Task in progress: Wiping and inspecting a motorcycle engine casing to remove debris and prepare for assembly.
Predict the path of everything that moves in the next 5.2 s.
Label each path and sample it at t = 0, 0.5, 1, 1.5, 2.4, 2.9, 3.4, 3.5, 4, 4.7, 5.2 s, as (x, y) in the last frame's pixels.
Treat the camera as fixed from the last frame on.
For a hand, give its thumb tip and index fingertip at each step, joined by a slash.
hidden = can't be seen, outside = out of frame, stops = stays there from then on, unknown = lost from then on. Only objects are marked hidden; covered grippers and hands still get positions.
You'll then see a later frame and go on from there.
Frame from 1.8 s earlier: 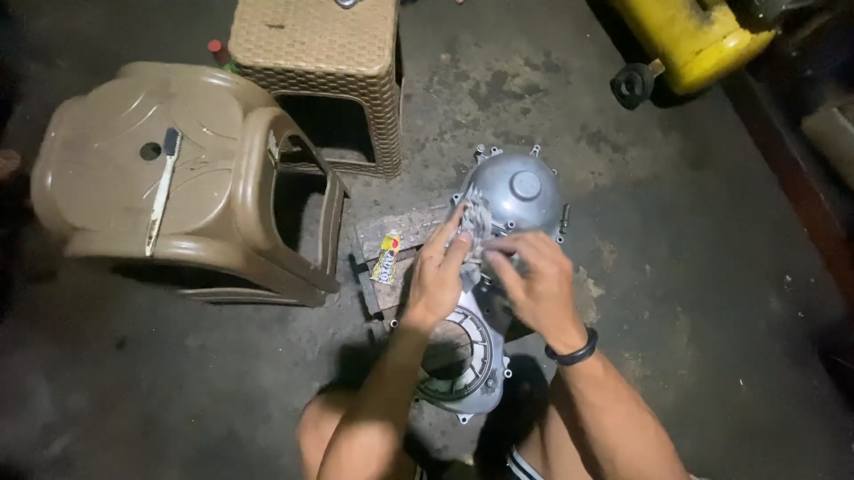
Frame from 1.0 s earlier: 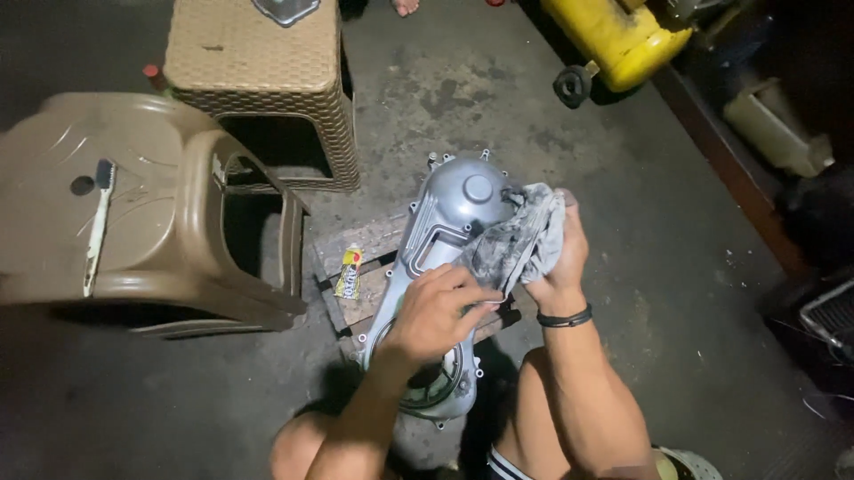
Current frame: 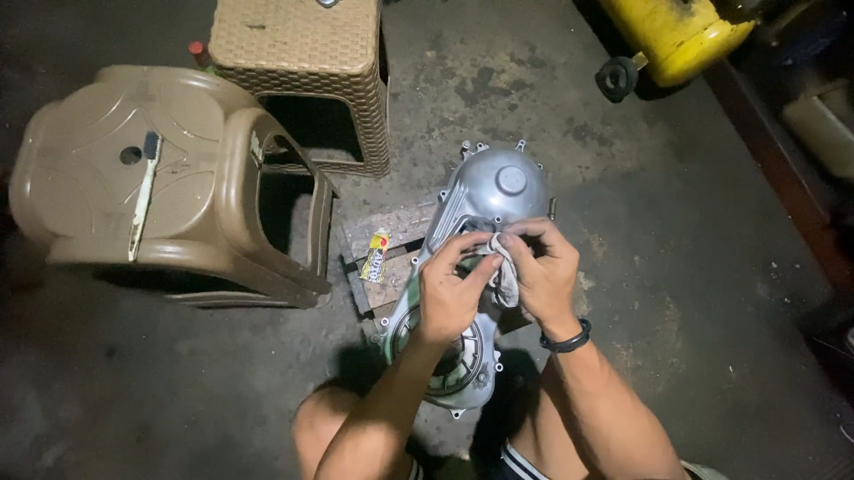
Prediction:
stained grey-white rag: (503, 267) (524, 247) (589, 227) (593, 230) (544, 229) (525, 236) (500, 285) (514, 251) (509, 256) (486, 282) (487, 240)
left hand: (504, 258)/(494, 238) (523, 284)/(520, 261) (418, 246)/(409, 248) (416, 249)/(408, 232) (424, 257)/(421, 236) (423, 253)/(427, 233) stops
right hand: (502, 237)/(507, 234) (535, 225)/(533, 215) (587, 204)/(585, 196) (582, 231)/(585, 213) (539, 235)/(550, 231) (522, 237)/(528, 235) (500, 287)/(506, 288) (514, 253)/(516, 253) (510, 262)/(513, 259) (490, 288)/(487, 281) (495, 249)/(493, 245)

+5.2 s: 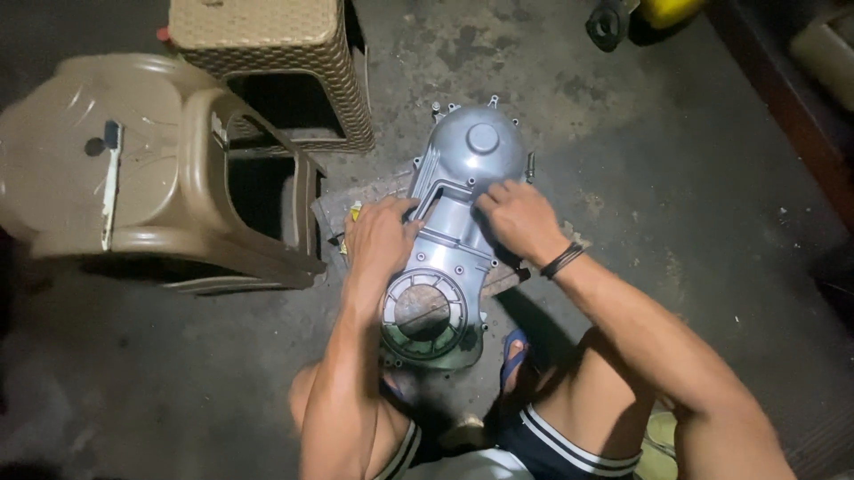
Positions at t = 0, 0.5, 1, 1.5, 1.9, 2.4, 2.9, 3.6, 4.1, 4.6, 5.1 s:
stained grey-white rag: (480, 203) (467, 230) (480, 240) (454, 206) (476, 228) (454, 203) (456, 207) (445, 198) (476, 208) (481, 225) (495, 265)
right hand: (490, 212)/(487, 207) (475, 235)/(476, 231) (493, 256)/(481, 245) (464, 206)/(463, 207) (486, 240)/(480, 231) (463, 207)/(457, 205) (462, 208)/(466, 211) (447, 198)/(458, 206) (479, 208)/(487, 212) (488, 238)/(494, 231) (500, 277)/(501, 259)

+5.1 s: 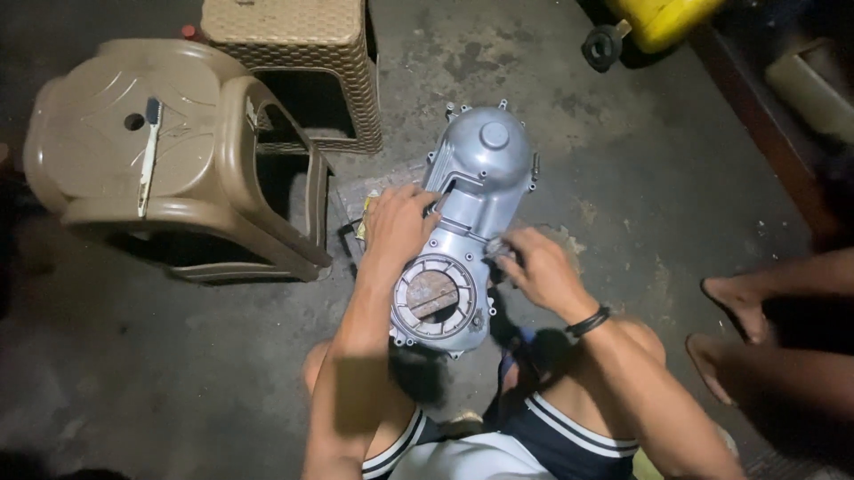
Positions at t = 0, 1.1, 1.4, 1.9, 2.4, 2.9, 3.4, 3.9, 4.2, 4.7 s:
stained grey-white rag: (498, 251) (479, 256) (478, 255) (484, 256) (486, 262) (499, 263) (462, 238) (452, 227) (453, 227) (458, 254)
left hand: (435, 216)/(438, 200) (443, 226)/(441, 218) (441, 226)/(442, 215) (437, 222)/(442, 217) (439, 217)/(442, 213) (431, 219)/(442, 213) (420, 222)/(442, 216) (425, 225)/(433, 215) (437, 227)/(433, 216) (420, 230)/(440, 220)
right hand: (502, 261)/(503, 245) (479, 261)/(484, 255) (477, 265)/(483, 256) (475, 274)/(483, 268) (482, 268)/(487, 258) (484, 289)/(487, 280) (459, 250)/(461, 247) (449, 240)/(454, 235) (448, 239)/(451, 237) (454, 257)/(457, 251)

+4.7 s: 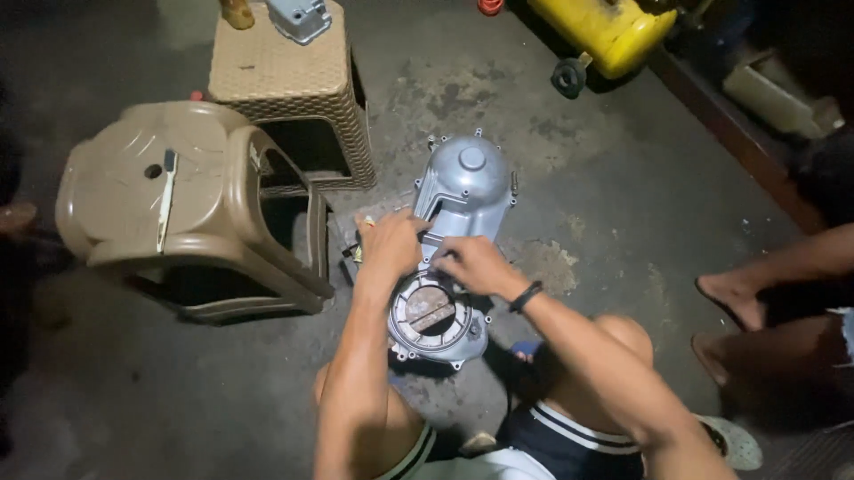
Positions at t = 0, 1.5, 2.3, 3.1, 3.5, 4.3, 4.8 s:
stained grey-white rag: (444, 263) (387, 208) (435, 234) (533, 254) (484, 278) (468, 279) (459, 260)
left hand: (408, 244)/(426, 234) (391, 197)/(400, 203) (440, 242)/(430, 236) (397, 292)/(376, 285) (391, 302)/(376, 288) (393, 291)/(385, 299) (390, 288)/(384, 299)
right hand: (440, 266)/(443, 260) (472, 216)/(465, 196) (438, 226)/(437, 220) (532, 261)/(529, 242) (484, 284)/(482, 266) (466, 287)/(467, 280) (456, 264)/(461, 256)

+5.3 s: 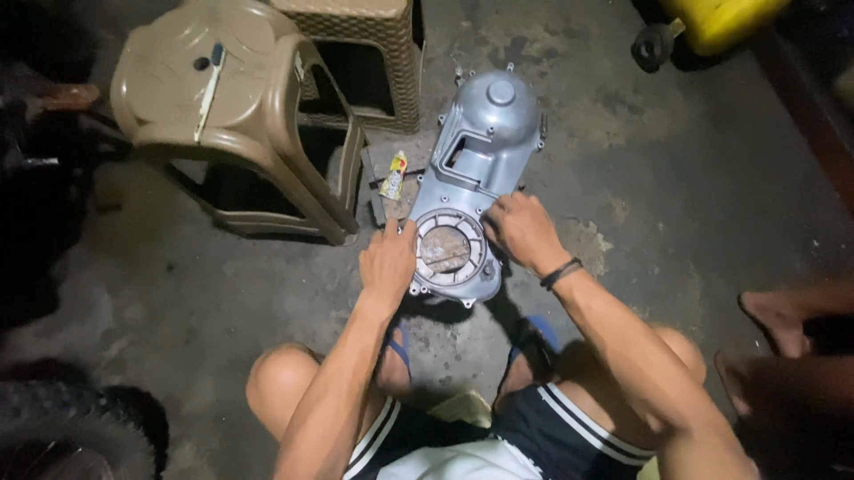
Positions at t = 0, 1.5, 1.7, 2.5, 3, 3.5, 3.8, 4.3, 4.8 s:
silver metal engine casing: (472, 183) (472, 183) (472, 183) (472, 183) (472, 183) (473, 185) (479, 186) (489, 173) (518, 168)
stained grey-white rag: (490, 217) (494, 225) (490, 217) (494, 219) (545, 246) (514, 272) (520, 270) (507, 279) (537, 244)
left hand: (414, 228)/(406, 243) (419, 230)/(407, 243) (419, 228)/(408, 245) (418, 227)/(406, 241) (418, 246)/(384, 240) (419, 262)/(387, 248) (434, 251)/(394, 241) (436, 225)/(409, 193) (429, 227)/(422, 179)
right hand: (486, 226)/(493, 218) (492, 232)/(496, 225) (494, 224)/(495, 212) (492, 224)/(495, 220) (540, 244)/(545, 239) (508, 261)/(518, 264) (518, 262)/(527, 263) (506, 266)/(518, 269) (541, 232)/(541, 226)

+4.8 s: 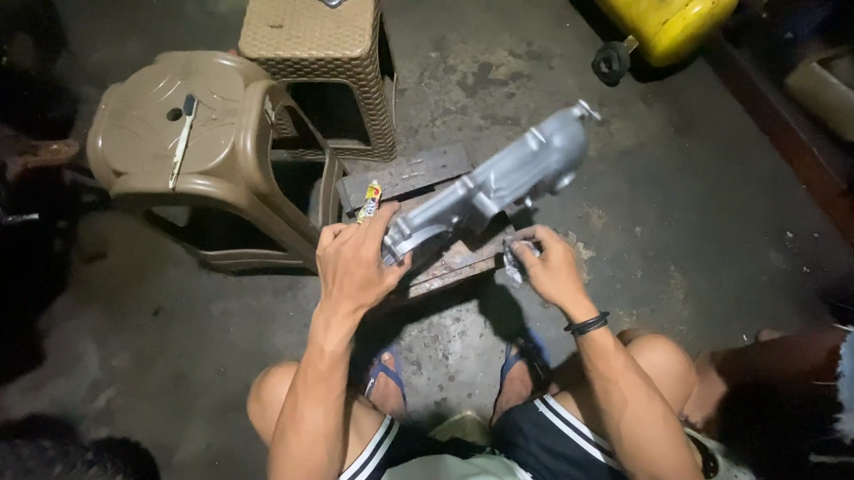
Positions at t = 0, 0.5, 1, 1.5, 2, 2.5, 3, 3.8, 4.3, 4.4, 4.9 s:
silver metal engine casing: (486, 191) (500, 203) (482, 188) (475, 174) (461, 166) (462, 163) (468, 170) (477, 180) (469, 167) (460, 170) (441, 186)
stained grey-white rag: (515, 260) (531, 239) (545, 217) (578, 188) (583, 192) (557, 192) (531, 186) (539, 194) (542, 192) (542, 194) (535, 211)
left hand: (407, 253)/(395, 208) (421, 262)/(408, 229) (407, 246)/(397, 203) (406, 224)/(383, 188) (385, 207)/(366, 173) (385, 211)/(366, 172) (399, 225)/(368, 196) (408, 238)/(383, 212) (410, 228)/(382, 207) (406, 225)/(377, 208) (380, 222)/(358, 229)
right hand: (518, 248)/(518, 242) (534, 227)/(535, 218) (544, 205)/(542, 196) (580, 174)/(581, 167) (587, 178)/(589, 172) (557, 180)/(558, 172) (528, 173)/(528, 168) (538, 184)/(539, 177) (547, 178)/(548, 172) (545, 180)/(547, 175) (536, 199)/(537, 192)

